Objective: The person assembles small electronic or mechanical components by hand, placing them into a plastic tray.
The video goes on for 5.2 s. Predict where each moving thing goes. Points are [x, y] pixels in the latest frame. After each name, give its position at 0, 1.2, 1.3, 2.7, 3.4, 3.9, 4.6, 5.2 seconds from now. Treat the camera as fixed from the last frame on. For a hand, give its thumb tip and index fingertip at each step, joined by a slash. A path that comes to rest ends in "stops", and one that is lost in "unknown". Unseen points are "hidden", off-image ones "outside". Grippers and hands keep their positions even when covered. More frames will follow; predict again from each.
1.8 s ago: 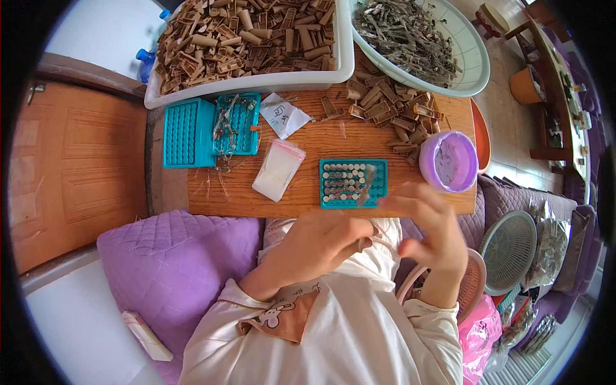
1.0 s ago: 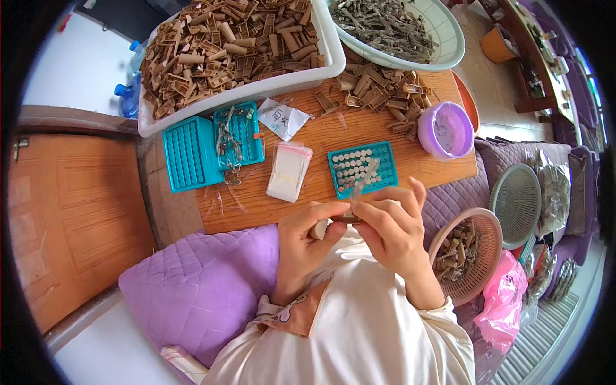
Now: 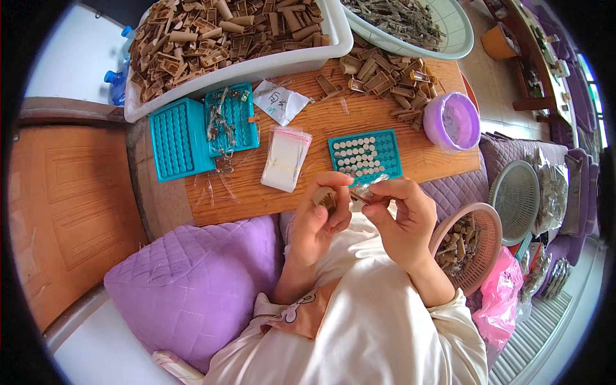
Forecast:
brown plastic casing half: [326, 201] [316, 185] [315, 185] [331, 184] [338, 185] [351, 192] [339, 190] [349, 195]
LED wire string with circuit board: [364, 191] [326, 193] [324, 193] [337, 198] [339, 189] [351, 187] [340, 187] [348, 191]
silver button battery: hidden hidden hidden hidden [385, 164] [353, 185] [340, 187] hidden
left hand: [325, 210]/[349, 178] [310, 186]/[308, 158] [308, 185]/[304, 157] [328, 182]/[325, 161] [338, 183]/[338, 160] [353, 189]/[358, 173] [340, 184]/[350, 175] [351, 191]/[358, 176]
right hand: [359, 208]/[371, 191] [335, 199]/[341, 170] [333, 200]/[339, 171] [352, 186]/[346, 169] [389, 165]/[390, 162] [360, 184]/[360, 179] [383, 141]/[380, 135] [359, 189]/[362, 184]

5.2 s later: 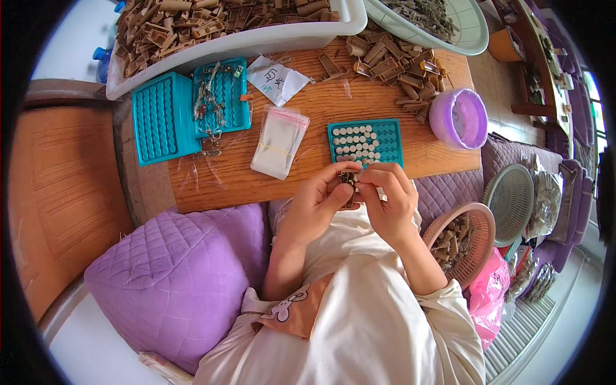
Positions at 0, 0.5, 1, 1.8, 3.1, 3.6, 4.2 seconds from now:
brown plastic casing half: [348, 188] [353, 190] [342, 187] [350, 189] [341, 185] [320, 162] [322, 163]
LED wire string with circuit board: [348, 183] [353, 186] [343, 184] [351, 183] [342, 181] [321, 164] hidden
brown plastic casing cover: hidden hidden hidden hidden [365, 71] [412, 86] [333, 161]
silver button battery: [355, 180] [356, 187] [344, 184] hidden hidden [320, 160] hidden
silver button battery: hidden hidden hidden [358, 184] [342, 180] [321, 162] hidden
left hand: [352, 184]/[359, 167] [357, 190]/[365, 177] [343, 183]/[357, 179] [354, 190]/[361, 171] [348, 186]/[356, 171] [309, 159]/[314, 136] [326, 173]/[321, 145]
right hand: [361, 182]/[364, 177] [366, 190]/[368, 176] [378, 136]/[379, 131] [364, 187]/[368, 182] [367, 80]/[373, 64] [410, 93]/[412, 79] [343, 176]/[343, 155]

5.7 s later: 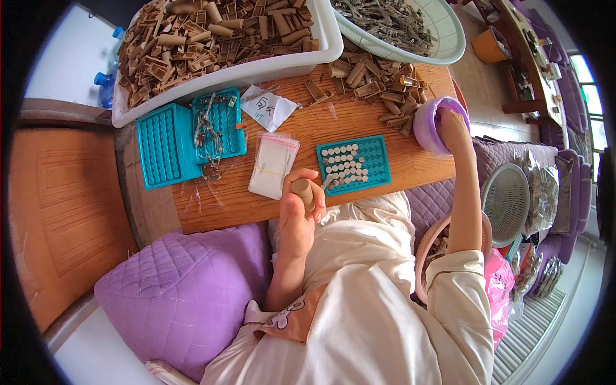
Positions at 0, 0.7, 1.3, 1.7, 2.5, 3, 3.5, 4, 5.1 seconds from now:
brown plastic casing half: [300, 193] [305, 191] [305, 190] [324, 191] [337, 197] [345, 200] [342, 199] [352, 203] hidden
LED wire string with circuit board: [327, 182] [327, 181] [328, 181] [331, 199] [337, 230] [335, 237] hidden hidden hidden
brown plastic casing cover: [306, 192] [311, 190] [311, 189] [328, 187] [341, 196] [349, 200] [347, 199] [356, 203] hidden
left hand: [283, 199]/[314, 173] [291, 189]/[321, 173] [292, 185]/[319, 171] [309, 188]/[320, 169] [320, 187]/[342, 174] [334, 188]/[353, 182] [326, 185]/[351, 177] [342, 188]/[359, 184] [219, 70]/[207, 65]
right hand: [438, 119]/[436, 113] [452, 123]/[450, 119] [462, 125]/[459, 119] [461, 126]/[457, 126] [352, 181]/[355, 169] [358, 193]/[359, 185] [357, 182]/[356, 177] [365, 190]/[365, 187] [392, 33]/[392, 24]

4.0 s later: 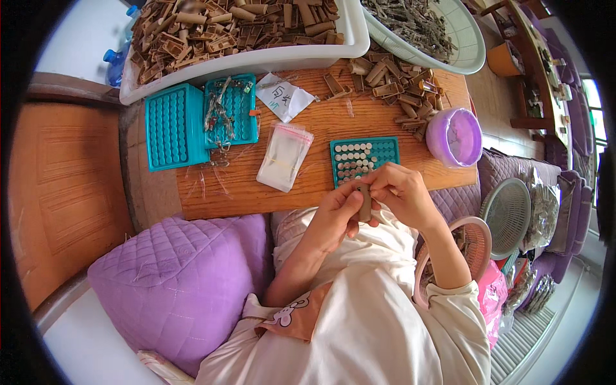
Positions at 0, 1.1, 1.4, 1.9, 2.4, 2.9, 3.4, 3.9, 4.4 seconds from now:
brown plastic casing half: hidden hidden hidden [339, 99] [326, 156] [334, 176] hidden hidden hidden
LED wire string with circuit board: hidden hidden [412, 30] [461, 30] [420, 128] [413, 243] [365, 186] [368, 194] [368, 195]
left hand: [355, 187]/[371, 184] [236, 55]/[224, 49] [230, 49]/[222, 50] [356, 114]/[344, 97] [351, 156]/[345, 134] [360, 178]/[364, 149] [372, 191]/[363, 175] [370, 196]/[363, 165] [362, 200]/[361, 161]
right hand: [377, 191]/[378, 188] [415, 37]/[415, 28] [420, 25]/[421, 23] [476, 34]/[470, 33] [446, 112]/[440, 114] [428, 204]/[421, 205] [393, 189]/[394, 185] [373, 199]/[377, 166] [371, 203]/[380, 185]

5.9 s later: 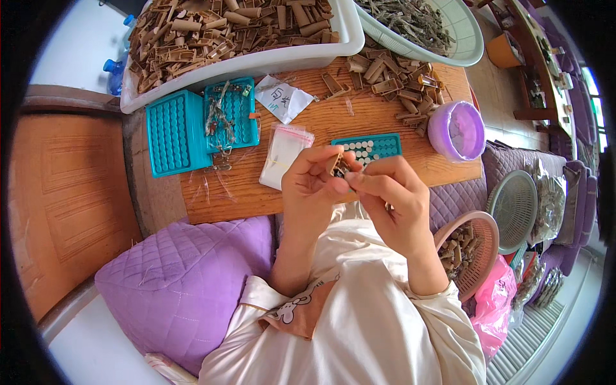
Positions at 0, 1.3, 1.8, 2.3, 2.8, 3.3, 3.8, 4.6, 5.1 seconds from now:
brown plastic casing half: [338, 165] [335, 148] [320, 151] [333, 165] [332, 168] [329, 168] [337, 170] [329, 167] [345, 177]
LED wire string with circuit board: [348, 176] [338, 151] [321, 152] [334, 166] [332, 163] [329, 164] [337, 165] [329, 164] [346, 172]
silver button battery: hidden hidden hidden hidden hidden hidden [374, 142] [330, 165] hidden
left hand: [349, 195]/[338, 151] [335, 151]/[336, 130] [319, 147]/[317, 127] [330, 163]/[334, 144] [334, 166]/[336, 149] [328, 163]/[332, 147] [337, 166]/[342, 151] [329, 165]/[337, 152] [347, 175]/[353, 160]
right hand: [362, 189]/[355, 182] [351, 161]/[350, 127] [395, 142]/[394, 133] [382, 159]/[382, 153] [350, 171]/[347, 162] [377, 143]/[375, 137] [379, 145]/[379, 139] [375, 153]/[375, 145] [371, 171]/[373, 163]

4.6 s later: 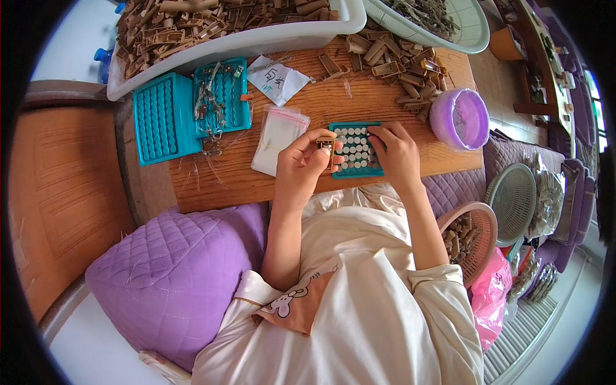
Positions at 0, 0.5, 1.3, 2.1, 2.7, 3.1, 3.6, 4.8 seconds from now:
brown plastic casing half: [325, 152] [342, 162] [332, 164] [311, 139] [318, 147] [328, 152] [329, 167] [349, 163]
LED wire string with circuit board: [325, 148] [343, 157] hidden [312, 130] [325, 127] [332, 122] [350, 143] hidden
brown plastic casing cover: hidden hidden hidden [382, 71] [336, 140] [334, 147] [336, 165] [355, 160]
silver button battery: [326, 149] hidden hidden [310, 137] hidden hidden hidden hidden
silver button battery: hidden [361, 151] hidden [313, 139] hidden hidden hidden hidden
left hand: [325, 149]/[333, 136] [344, 160]/[351, 144] [335, 172]/[346, 155] [298, 140]/[300, 115] [317, 152]/[311, 124] [338, 161]/[332, 130] [330, 180]/[350, 160] [327, 157]/[351, 138]
right hand: [374, 137]/[374, 129] [370, 156]/[373, 148] [345, 131]/[339, 101] [385, 90]/[385, 71] [345, 159]/[349, 138] [335, 169]/[341, 147] [329, 192]/[335, 173] [458, 123]/[453, 115]

